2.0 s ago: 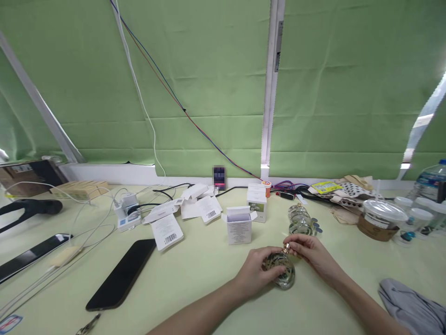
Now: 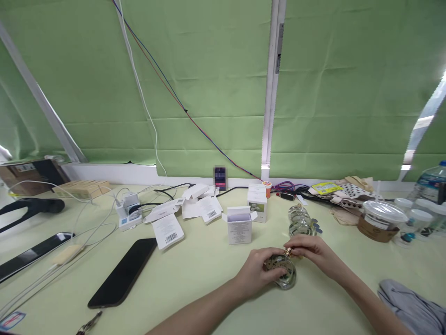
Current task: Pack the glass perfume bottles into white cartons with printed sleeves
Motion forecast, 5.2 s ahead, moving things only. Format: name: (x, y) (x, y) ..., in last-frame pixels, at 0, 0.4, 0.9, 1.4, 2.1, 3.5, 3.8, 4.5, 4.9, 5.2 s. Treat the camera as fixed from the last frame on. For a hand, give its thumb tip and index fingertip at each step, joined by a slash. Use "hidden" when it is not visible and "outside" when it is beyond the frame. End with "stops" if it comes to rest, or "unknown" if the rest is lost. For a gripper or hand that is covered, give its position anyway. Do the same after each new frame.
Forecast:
round glass perfume bottle: (283, 271) (284, 274) (284, 272) (284, 272) (284, 272) (279, 261) (279, 263) (280, 263) (277, 259) (277, 259)
gold perfume cap: hidden hidden hidden hidden hidden (295, 247) (293, 236) (283, 241) (280, 241) (278, 241)
left hand: (289, 273)/(288, 254) (290, 278)/(291, 257) (289, 275)/(289, 254) (289, 276)/(291, 255) (289, 275)/(291, 255) (285, 260)/(282, 245) (286, 263)/(285, 247) (286, 264)/(278, 242) (282, 260)/(272, 234) (283, 261)/(273, 234)
right hand: (292, 248)/(284, 249) (290, 251)/(293, 260) (294, 245)/(287, 247) (290, 248)/(294, 257) (289, 246)/(290, 256) (293, 247)/(291, 248) (296, 234)/(289, 232) (285, 255)/(278, 233) unknown

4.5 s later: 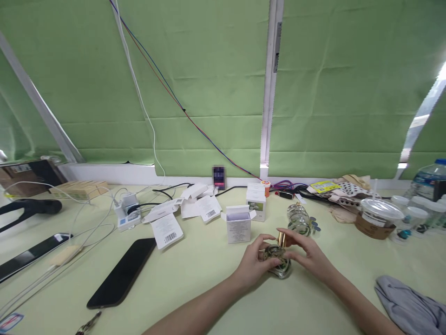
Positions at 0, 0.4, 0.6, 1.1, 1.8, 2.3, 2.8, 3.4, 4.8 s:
round glass perfume bottle: (279, 262) (276, 258) (275, 257) (275, 257) (274, 253) (276, 246) (275, 222) (259, 242) (254, 237)
gold perfume cap: (282, 239) (278, 239) (277, 239) (276, 237) (279, 234) (284, 230) (290, 220) (268, 242) (255, 234)
white carton with yellow flower print: (238, 227) (238, 227) (238, 227) (238, 227) (237, 231) (246, 231) (259, 236) (258, 242) (255, 240)
left hand: (285, 262)/(277, 240) (281, 258)/(271, 233) (282, 259)/(271, 233) (278, 256)/(269, 234) (237, 230)/(231, 214) (241, 236)/(237, 214) (249, 245)/(250, 222) (249, 247)/(254, 227) (248, 246)/(256, 239)

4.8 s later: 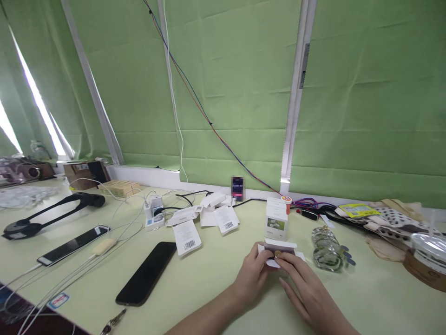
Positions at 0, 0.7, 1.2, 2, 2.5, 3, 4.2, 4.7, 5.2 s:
white carton with yellow flower print: (277, 261) (281, 263) (281, 263) (281, 263) (280, 262) (287, 273) (285, 272) (285, 271) (285, 268)
left hand: (269, 266)/(279, 259) (273, 265)/(268, 244) (274, 262)/(265, 249) (274, 262)/(273, 252) (274, 263)/(274, 254) (279, 271)/(280, 264) (279, 268)/(278, 253) (279, 266)/(279, 256) (280, 272)/(280, 257)
right hand: (284, 281)/(274, 260) (300, 268)/(298, 253) (301, 265)/(298, 253) (294, 267)/(286, 250) (313, 250)/(306, 247) (301, 259)/(289, 251) (298, 263)/(284, 255) (299, 266)/(287, 259) (303, 265)/(286, 252)

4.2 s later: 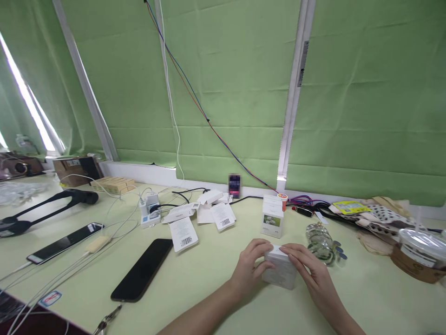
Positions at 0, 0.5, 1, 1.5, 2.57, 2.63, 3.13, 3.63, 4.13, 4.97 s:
white carton with yellow flower print: (280, 267) (280, 266) (281, 264) (283, 269) (274, 261) (274, 261) (278, 263) (278, 265) (278, 265) (272, 259)
left hand: (275, 263)/(274, 249) (274, 262)/(275, 252) (275, 267)/(275, 253) (272, 265)/(274, 240) (272, 252)/(266, 240) (271, 252)/(266, 240) (274, 270)/(263, 230) (268, 259)/(266, 234) (270, 270)/(266, 233) (265, 266)/(262, 231)
right hand: (293, 258)/(279, 251) (294, 261)/(282, 255) (297, 260)/(281, 248) (304, 255)/(290, 241) (283, 276)/(284, 236) (282, 285)/(284, 237) (278, 288)/(290, 237) unknown

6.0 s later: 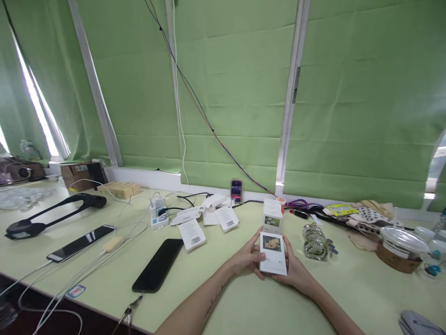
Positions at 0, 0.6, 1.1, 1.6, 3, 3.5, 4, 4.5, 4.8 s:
white carton with yellow flower print: (273, 253) (271, 249) (271, 224) (273, 237) (276, 225) stops
white carton with pink flower print: (192, 234) (192, 234) (192, 234) (192, 234) (192, 234) (189, 230) (269, 258) (271, 249) (266, 231)
left hand: (267, 259)/(260, 228) (265, 260)/(262, 230) (262, 254)/(262, 236) (264, 258)/(261, 232) (252, 245)/(251, 222) (190, 243)/(197, 232) (258, 237)/(257, 241) (249, 233)/(249, 236) (247, 232)/(239, 223)

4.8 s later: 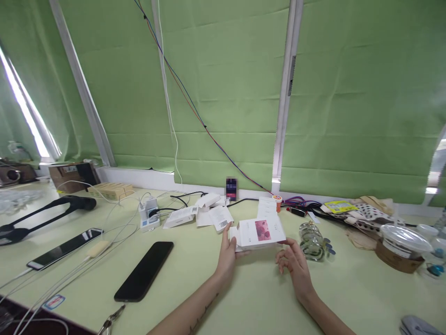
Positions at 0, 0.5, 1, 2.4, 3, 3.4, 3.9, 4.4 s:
white carton with pink flower print: (259, 233) (273, 253) (264, 243) (260, 236) (259, 241) (275, 264) (266, 242) (266, 242)
left hand: (239, 235)/(232, 225) (248, 237)/(246, 245) (256, 248)/(249, 241) (258, 259)/(258, 229) (259, 263)/(266, 250) (261, 268)/(271, 264) (260, 255)/(262, 240) (258, 271)/(258, 235)
right hand: (286, 246)/(281, 242) (293, 242)/(292, 254) (287, 248)/(290, 233) (277, 255)/(272, 234) (274, 259)/(277, 239) (275, 257)/(272, 243) (277, 250)/(269, 250) (284, 256)/(272, 237)

